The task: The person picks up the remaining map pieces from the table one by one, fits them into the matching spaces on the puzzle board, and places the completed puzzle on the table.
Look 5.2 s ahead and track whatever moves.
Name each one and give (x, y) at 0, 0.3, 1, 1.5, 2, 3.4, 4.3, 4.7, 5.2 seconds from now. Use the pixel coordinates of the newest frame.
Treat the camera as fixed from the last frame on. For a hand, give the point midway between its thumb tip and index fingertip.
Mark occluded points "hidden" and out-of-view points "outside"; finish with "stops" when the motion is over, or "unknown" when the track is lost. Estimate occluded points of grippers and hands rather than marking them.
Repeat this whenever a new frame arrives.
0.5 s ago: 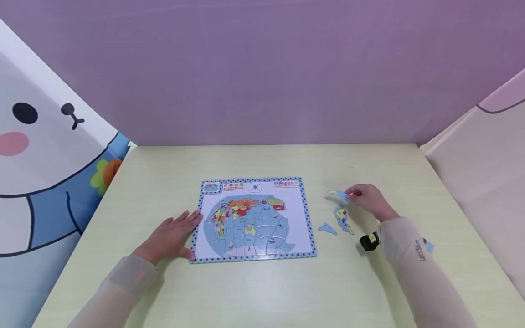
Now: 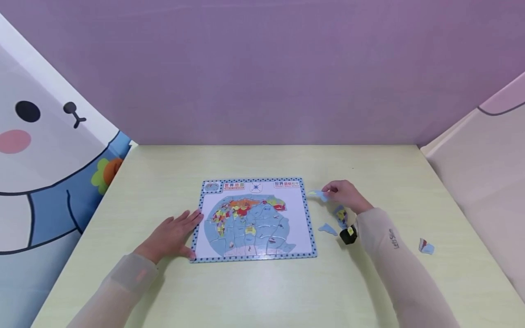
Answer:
curved blue puzzle piece with green patch: (319, 195) (304, 194) (288, 195) (287, 200) stops
right hand: (323, 193) (309, 192) (292, 193) (289, 201) (287, 202) (287, 202) (304, 206) (327, 210) (347, 217)

